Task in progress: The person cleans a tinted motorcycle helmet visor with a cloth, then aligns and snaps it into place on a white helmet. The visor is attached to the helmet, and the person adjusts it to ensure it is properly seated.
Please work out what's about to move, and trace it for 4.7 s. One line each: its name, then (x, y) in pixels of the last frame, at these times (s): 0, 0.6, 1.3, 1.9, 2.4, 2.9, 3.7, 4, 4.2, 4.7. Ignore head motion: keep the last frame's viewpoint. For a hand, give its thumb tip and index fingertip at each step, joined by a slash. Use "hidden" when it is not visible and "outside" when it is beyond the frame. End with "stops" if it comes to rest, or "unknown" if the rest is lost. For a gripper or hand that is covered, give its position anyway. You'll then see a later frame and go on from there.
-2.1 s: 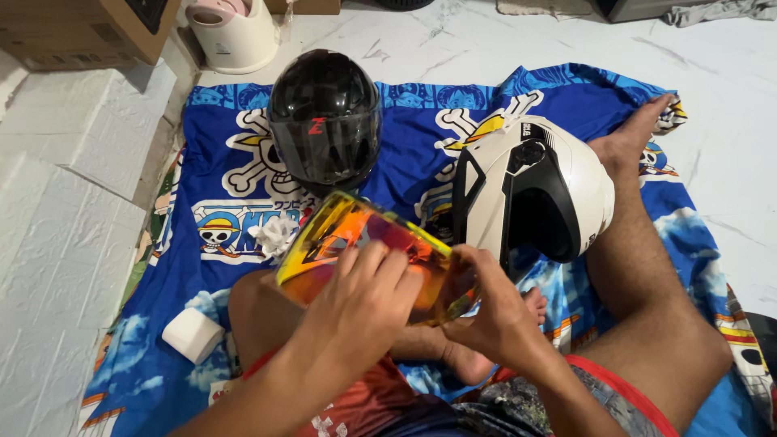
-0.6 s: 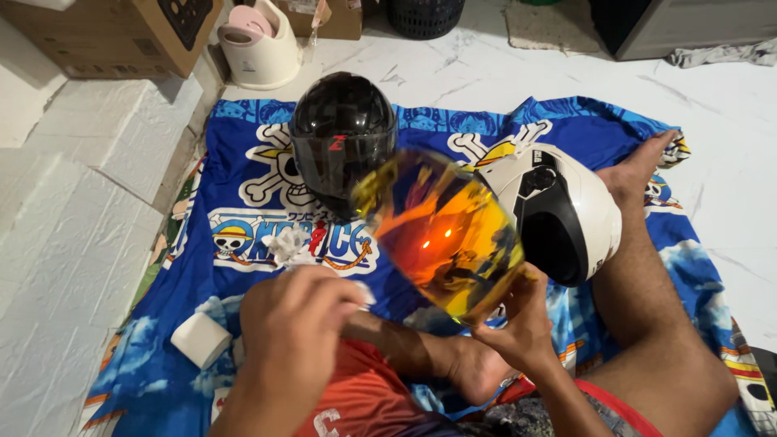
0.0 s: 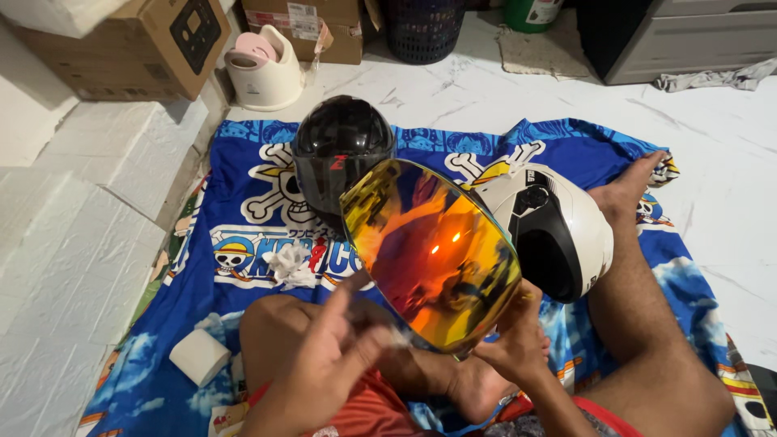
tinted iridescent helmet visor: (431, 255) (434, 250) (419, 233) (468, 209) (517, 224) (483, 260) (448, 302) (448, 315) (453, 326) (418, 273)
small white wiping tissue: (395, 337) (381, 295) (367, 249) hidden hidden hidden (323, 277) (332, 265) (344, 256) (302, 255)
left hand: (382, 336)/(377, 278) (344, 276)/(356, 267) (368, 251)/(372, 262) (428, 268)/(433, 271) (405, 336)/(409, 334) (420, 323)/(417, 323) (321, 288)/(320, 271) (329, 276)/(322, 262) (339, 261)/(335, 250) (296, 266)/(294, 256)
right hand: (458, 342)/(504, 279) (470, 329)/(518, 283) (432, 329)/(510, 250) (441, 311)/(532, 236) (567, 283)/(502, 224) (554, 267)/(455, 246) (498, 294)/(412, 331) (501, 292)/(421, 337) (497, 290)/(419, 337) (506, 290)/(452, 297)

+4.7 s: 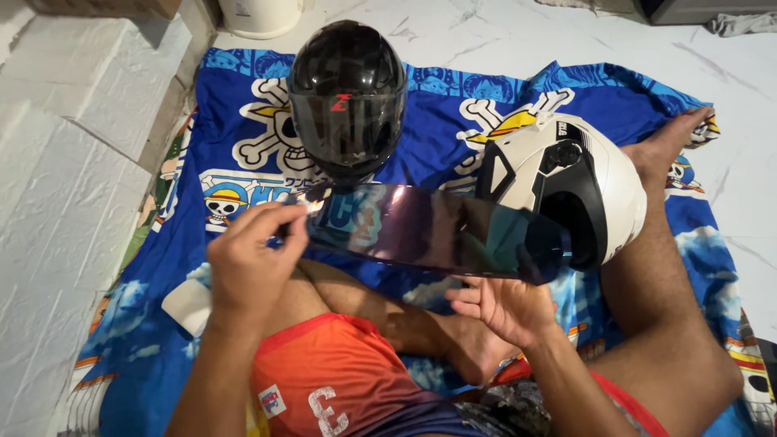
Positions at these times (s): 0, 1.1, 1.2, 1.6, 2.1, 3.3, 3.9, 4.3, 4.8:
tinted iridescent helmet visor: (431, 231) (392, 289) (395, 298) (400, 308) (407, 308) (399, 316) (402, 316) (402, 323) (408, 328)
small white wiping tissue: (303, 206) (311, 313) (312, 319) hidden hidden hidden hidden hidden hidden
left hand: (297, 218)/(295, 207) (308, 316)/(305, 308) (308, 324)/(307, 314) (321, 339)/(329, 333) (335, 340)/(337, 335) (351, 330)/(352, 330) (354, 317)/(356, 310) (370, 350)/(376, 348) (372, 335)/(374, 329)
right hand: (522, 251)/(464, 255) (429, 290)/(412, 225) (439, 302)/(405, 238) (436, 322)/(407, 251) (436, 328)/(415, 250) (435, 333)/(403, 263) (433, 337)/(408, 269) (435, 345)/(406, 269) (433, 354)/(408, 278)

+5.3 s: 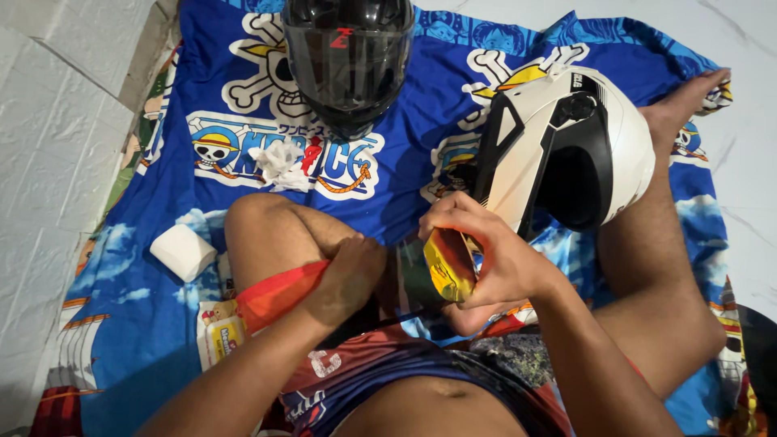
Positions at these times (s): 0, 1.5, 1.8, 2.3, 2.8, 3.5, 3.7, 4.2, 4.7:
tinted iridescent helmet visor: (419, 277) (423, 269) (423, 269) (426, 271) (429, 266) (435, 269) (438, 268) (444, 268) (437, 269)
left hand: (378, 267)/(379, 264) (374, 278)/(372, 277) (374, 278)/(380, 274) (383, 267)/(388, 259) (405, 302)/(410, 300) (404, 238)/(404, 234) (407, 238)/(408, 242) (416, 274)/(415, 276) (424, 240)/(423, 241)
right hand: (445, 294)/(422, 228) (465, 271)/(449, 218) (465, 274)/(448, 220) (462, 274)/(446, 224) (464, 273)/(449, 220) (471, 274)/(458, 222) (471, 274)/(459, 221) (471, 271)/(462, 213) (470, 275)/(460, 224)

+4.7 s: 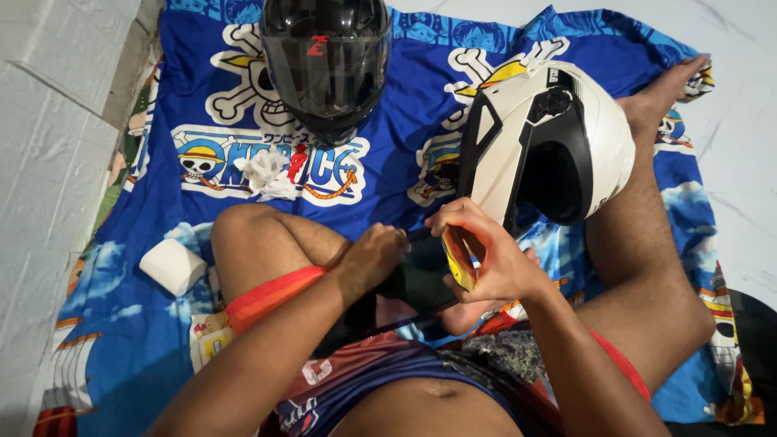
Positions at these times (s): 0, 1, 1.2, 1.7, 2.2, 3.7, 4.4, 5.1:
tinted iridescent helmet visor: (415, 279) (415, 272) (419, 278) (412, 278) (410, 277) (300, 281) (326, 270) (297, 289)
small white wiping tissue: hidden hidden hidden hidden hidden (365, 255) (397, 288) (384, 269)
left hand: (407, 248)/(406, 249) (414, 306)/(405, 304) (394, 295)/(395, 293) (386, 324)/(385, 323) (395, 308)/(395, 309) (360, 255)/(360, 253) (393, 288)/(392, 278) (381, 277)/(379, 270)
right hand: (448, 283)/(435, 233) (448, 281)/(435, 230) (448, 283)/(434, 234) (446, 284)/(430, 234) (445, 287)/(425, 235) (392, 351)/(393, 264) (399, 382)/(406, 274) (410, 354)/(389, 274)

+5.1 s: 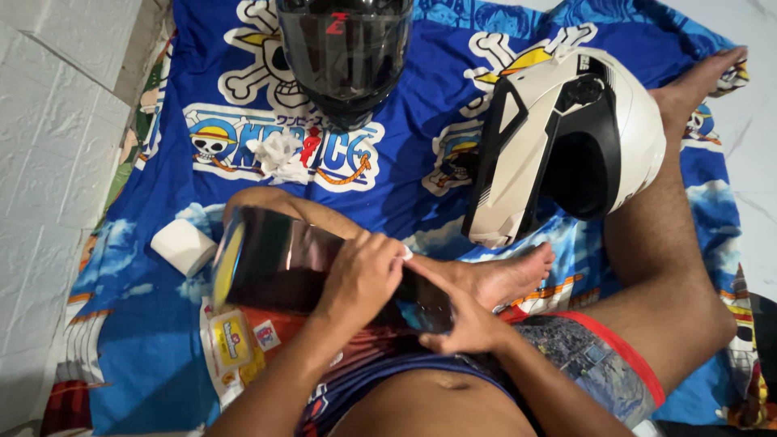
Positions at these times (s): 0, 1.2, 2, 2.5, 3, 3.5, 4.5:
tinted iridescent helmet visor: (316, 269) (318, 266) (313, 268) (310, 267) (310, 266) (310, 265) (294, 266)
small white wiping tissue: (404, 254) (402, 285) (400, 267) (394, 275) (388, 287) (372, 258) (356, 235)
left hand: (400, 262)/(399, 254) (393, 290)/(396, 288) (397, 264)/(398, 261) (389, 276)/(390, 272) (378, 290)/(380, 287) (365, 260)/(365, 259) (351, 234)/(348, 232)
right hand: (426, 340)/(409, 259) (408, 301)/(403, 243) (410, 301)/(410, 239) (408, 300)/(404, 242) (407, 306)/(413, 241) (404, 308)/(410, 248) (399, 306)/(410, 241)

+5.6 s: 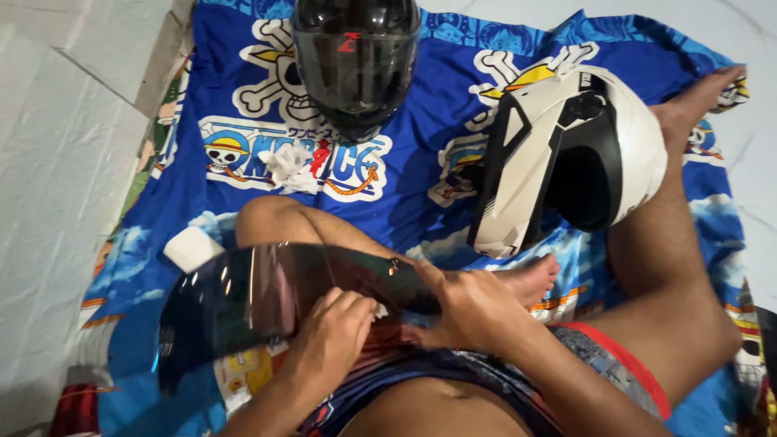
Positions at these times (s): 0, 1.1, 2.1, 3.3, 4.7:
tinted iridescent helmet visor: (285, 294) (293, 315) (275, 319) (275, 322) (279, 325)
small white wiping tissue: (379, 311) (359, 316) (321, 285) (357, 337) (322, 279)
left hand: (367, 318)/(371, 309) (346, 320)/(349, 315) (307, 294)/(311, 291) (346, 340)/(349, 335) (313, 285)/(316, 286)
right hand: (412, 336)/(423, 259) (421, 346)/(421, 281) (408, 352)/(416, 280) (408, 352)/(419, 290) (388, 346)/(383, 291)

